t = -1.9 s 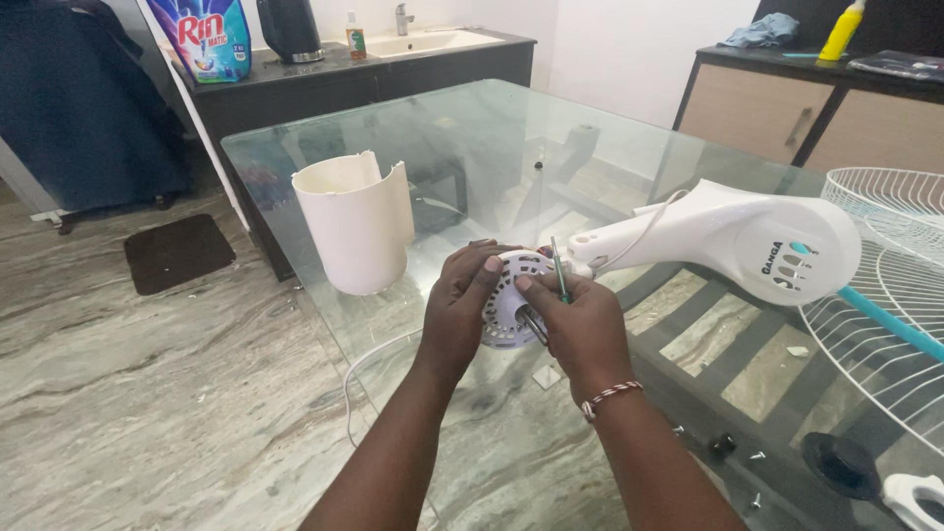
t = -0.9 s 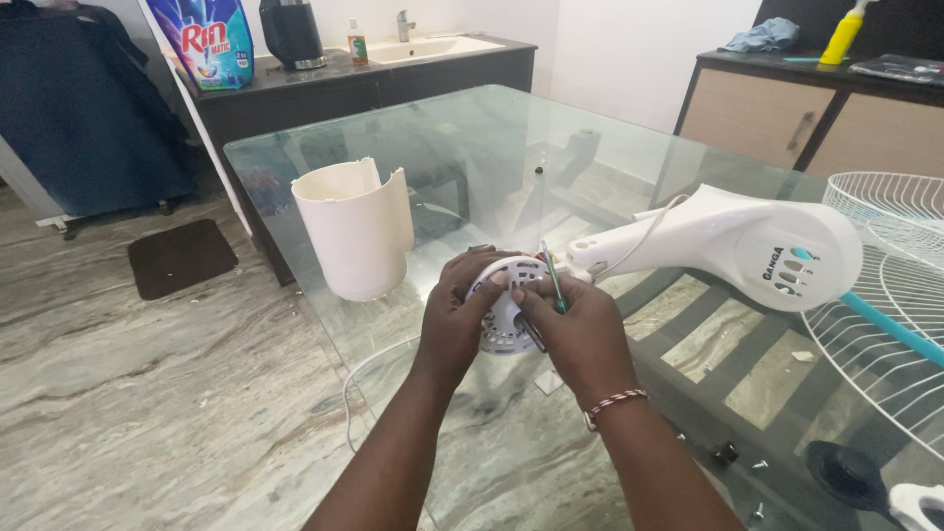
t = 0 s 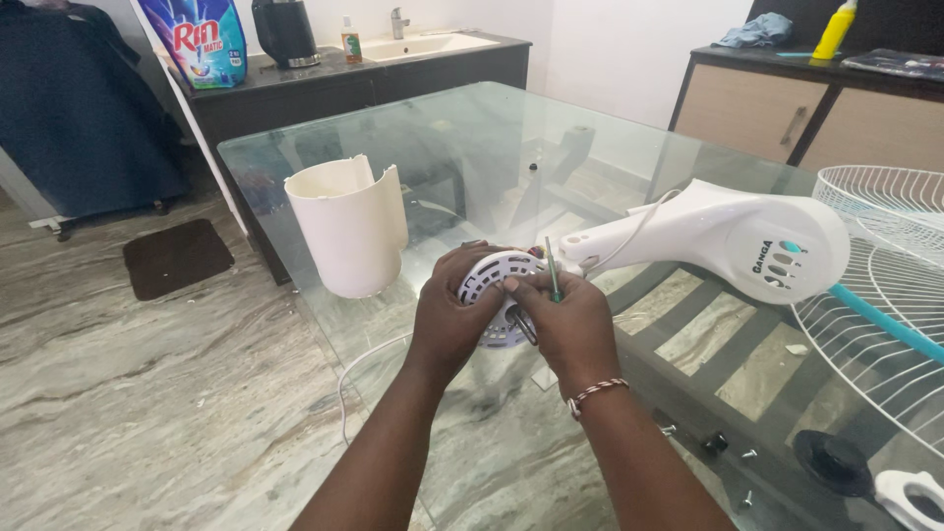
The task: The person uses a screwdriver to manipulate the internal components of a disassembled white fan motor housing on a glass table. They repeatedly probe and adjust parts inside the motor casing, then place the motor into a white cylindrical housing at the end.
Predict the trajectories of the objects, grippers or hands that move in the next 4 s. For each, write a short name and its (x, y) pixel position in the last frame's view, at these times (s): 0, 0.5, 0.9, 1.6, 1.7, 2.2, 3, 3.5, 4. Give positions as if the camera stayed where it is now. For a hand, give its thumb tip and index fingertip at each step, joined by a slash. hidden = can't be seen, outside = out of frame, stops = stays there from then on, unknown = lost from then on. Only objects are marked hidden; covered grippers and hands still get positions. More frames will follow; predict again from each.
green-handled screwdriver: (553, 274) (546, 265) (559, 314) (555, 325) (553, 325) (550, 326) (533, 322) (540, 327) (539, 327)
right hand: (507, 279)/(514, 285) (549, 274)/(519, 286) (549, 315)/(554, 280) (548, 323)/(557, 306) (547, 323)/(556, 306) (540, 324)/(550, 306) (521, 319)/(547, 312) (529, 312)/(540, 314) (528, 319)/(553, 342)

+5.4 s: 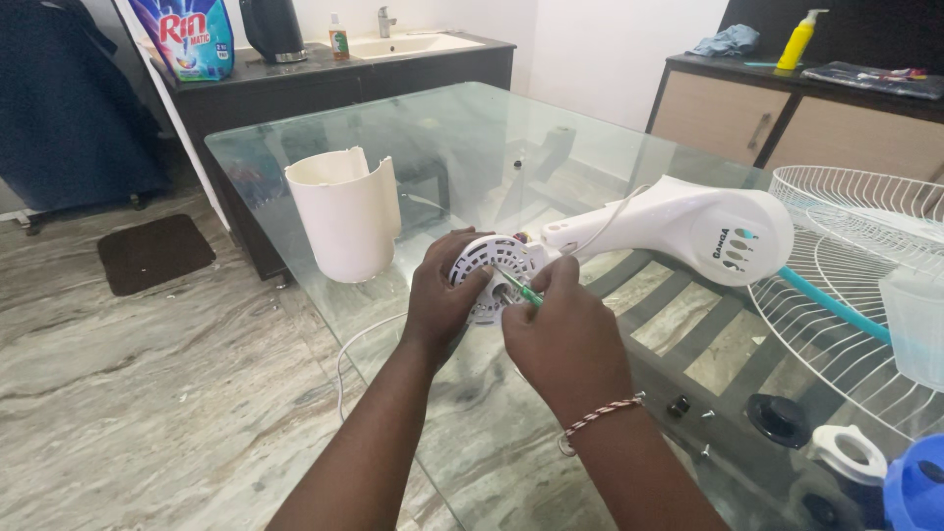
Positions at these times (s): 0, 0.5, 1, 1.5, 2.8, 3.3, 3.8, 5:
white fan motor with attached base: (491, 277) (491, 276) (493, 277) (483, 275) (475, 264) (486, 265) (491, 279) (496, 279)
left hand: (485, 277)/(489, 240) (483, 273)/(489, 241) (484, 275)/(488, 240) (484, 269)/(480, 242) (484, 268)/(478, 240) (484, 265)/(482, 241) (476, 248)/(487, 240) (470, 246)/(486, 239)
right hand: (519, 301)/(547, 286) (518, 295)/(551, 292) (529, 278)/(547, 307) (511, 269)/(532, 298) (487, 282)/(519, 272) (499, 293)/(537, 278) (505, 286)/(529, 278) (516, 296)/(528, 299)

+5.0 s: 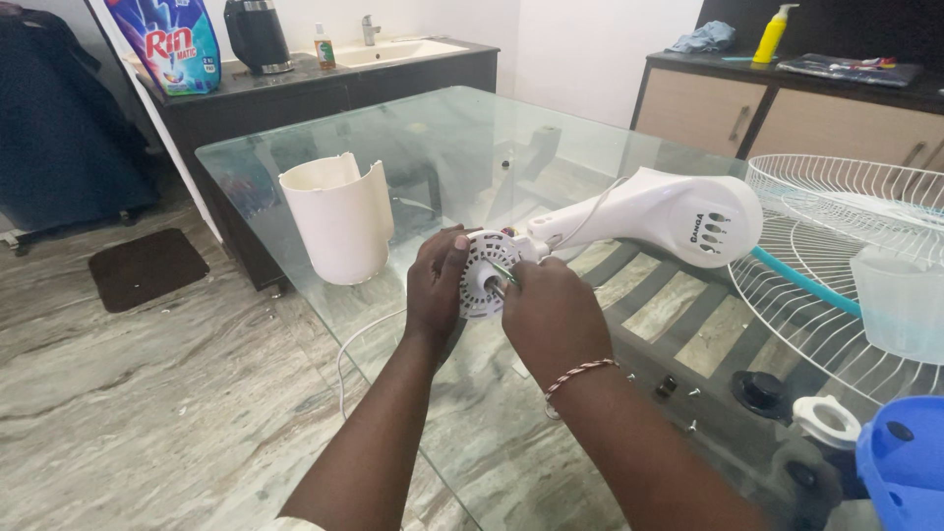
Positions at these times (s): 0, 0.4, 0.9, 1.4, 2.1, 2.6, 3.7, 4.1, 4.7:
green-handled screwdriver: (507, 276) (503, 274) (525, 281) (568, 319) hidden hidden hidden (545, 324) (545, 324)
white fan motor with attached base: (488, 271) (490, 272) (491, 276) (491, 270) (497, 275) (498, 299) (493, 288) (477, 240) (409, 188)
white cylindrical motor housing: (338, 220) (338, 220) (338, 220) (338, 220) (338, 220) (338, 220) (363, 232) (361, 260) (410, 297)
left hand: (462, 240)/(478, 234) (466, 243)/(479, 237) (463, 244)/(478, 237) (483, 254)/(458, 231) (490, 259)/(461, 238) (457, 283)/(440, 260) (377, 261)/(326, 197) (372, 298)/(330, 215) (427, 326)/(367, 232)
right hand: (508, 286)/(520, 289) (506, 274)/(521, 288) (533, 294)/(542, 295) (562, 328)/(578, 320) (534, 332)/(556, 299) (511, 325)/(512, 289) (525, 284)/(515, 268) (494, 177)/(503, 192) (425, 81)/(432, 113)

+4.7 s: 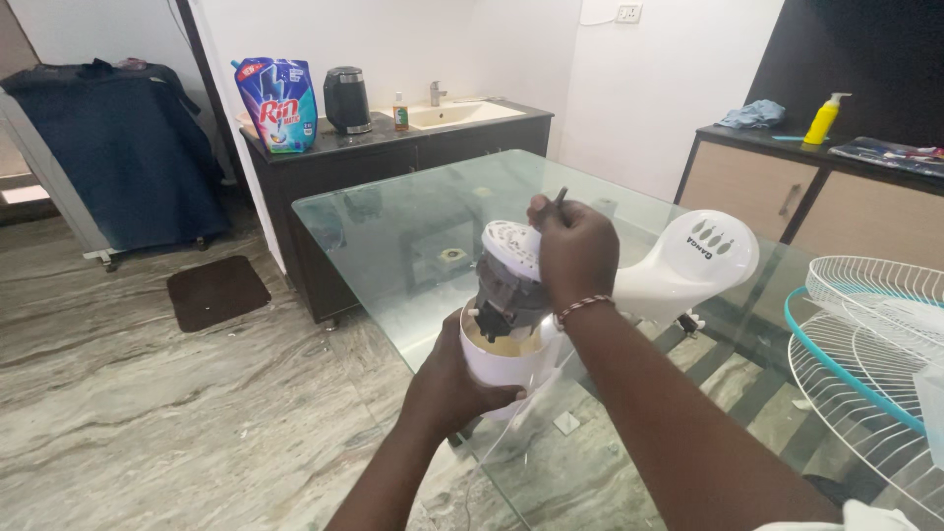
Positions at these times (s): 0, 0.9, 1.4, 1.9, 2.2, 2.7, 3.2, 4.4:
white fan motor with attached base: (513, 277) (507, 299) (509, 300) (518, 298) (510, 301) (514, 298) (523, 290) (525, 264)
white cylindrical motor housing: (506, 369) (508, 363) (510, 362) (508, 362) (506, 363) (502, 362) (504, 363) (512, 351)
left hand: (521, 396)/(470, 307) (530, 387)/(476, 313) (529, 389)/(473, 313) (519, 392)/(472, 311) (529, 383)/(473, 300) (518, 370)/(478, 288) (513, 373)/(474, 293) (522, 369)/(481, 300)
right hand: (537, 197)/(536, 217) (518, 240)/(522, 247) (519, 238)/(525, 247) (522, 235)/(522, 246) (510, 248)/(510, 254) (520, 238)/(515, 247) (531, 223)/(526, 237) (544, 191)/(537, 211)

